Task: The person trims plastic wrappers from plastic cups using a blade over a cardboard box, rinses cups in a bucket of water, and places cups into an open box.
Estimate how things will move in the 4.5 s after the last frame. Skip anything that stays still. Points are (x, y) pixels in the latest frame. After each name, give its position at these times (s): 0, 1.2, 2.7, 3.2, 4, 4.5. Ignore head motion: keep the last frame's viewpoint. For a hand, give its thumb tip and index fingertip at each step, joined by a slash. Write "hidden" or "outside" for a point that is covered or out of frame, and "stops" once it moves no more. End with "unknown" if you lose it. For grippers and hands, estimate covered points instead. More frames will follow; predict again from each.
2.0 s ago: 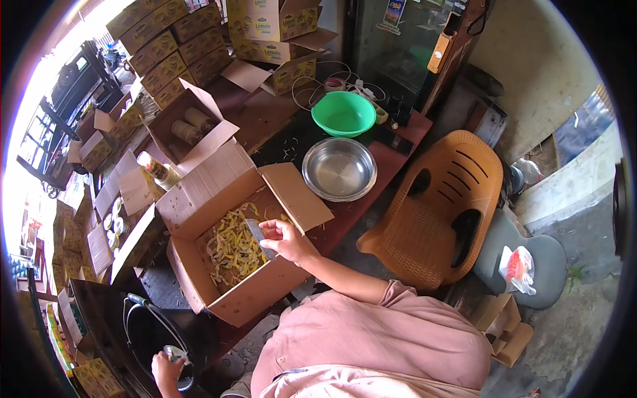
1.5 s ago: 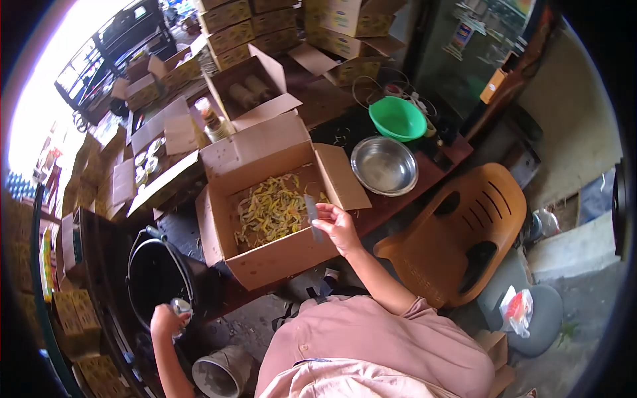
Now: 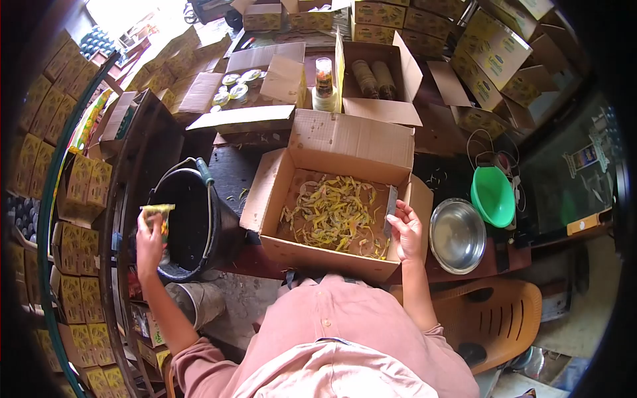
plastic cup with yellow wrapper: (158, 227) (344, 199) (349, 196) (347, 196) stops
flat metal blade: (390, 210) (363, 194) (366, 192) (361, 193) (359, 197) (356, 191)
left hand: (158, 215)/(152, 211) (345, 213)/(334, 173) (355, 221)/(345, 178) (352, 221)/(345, 181) (349, 229)/(355, 200) (342, 226)/(353, 195)
right hand: (390, 218)/(397, 202) (384, 207)/(379, 198) (387, 194)/(381, 170) (377, 197)/(373, 171) (373, 202)/(368, 175) (371, 197)/(363, 171)

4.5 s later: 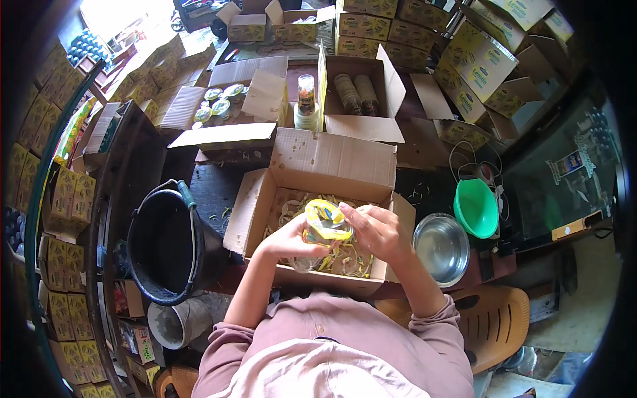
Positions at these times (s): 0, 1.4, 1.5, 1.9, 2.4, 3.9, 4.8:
left hand: (324, 254)/(336, 222) (332, 236)/(325, 202) (334, 237)/(325, 203) (336, 238)/(320, 200) (336, 240)/(329, 202) (330, 251)/(332, 214) (330, 261)/(341, 227)
right hand: (353, 224)/(345, 202) (357, 218)/(346, 209) (360, 217)/(353, 213) (368, 216)/(366, 212) (371, 219)/(368, 214) (369, 225)/(366, 220) (362, 230)/(358, 224)

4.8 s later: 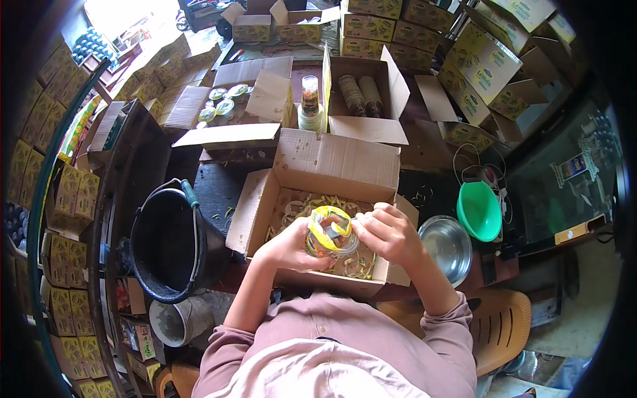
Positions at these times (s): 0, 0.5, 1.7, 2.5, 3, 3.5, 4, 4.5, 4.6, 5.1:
plastic cup with yellow wrapper: (329, 233) (328, 214) (329, 220) (326, 216) (303, 215) (284, 236) (299, 230) (303, 224) stops
flat metal blade: (344, 228) (344, 212) (343, 224) (353, 222) (391, 195) (420, 202) (412, 202) (339, 235) (336, 233) (333, 235)
left hand: (331, 262)/(342, 228) (340, 229)/(322, 193) (337, 244)/(333, 206) (337, 238)/(331, 204) (316, 235)/(304, 200) (276, 240)/(287, 197) (314, 239)/(284, 194) (316, 240)/(288, 201) (316, 241)/(288, 203) (317, 246)/(295, 203)
right hand: (363, 231)/(359, 226) (366, 222)/(365, 217) (362, 230)/(358, 226) (379, 231)/(378, 223) (410, 205)/(411, 202) (407, 219)/(416, 220) (404, 222)/(412, 221) (370, 238)/(368, 238) (368, 238)/(367, 237) (364, 239)/(360, 235)

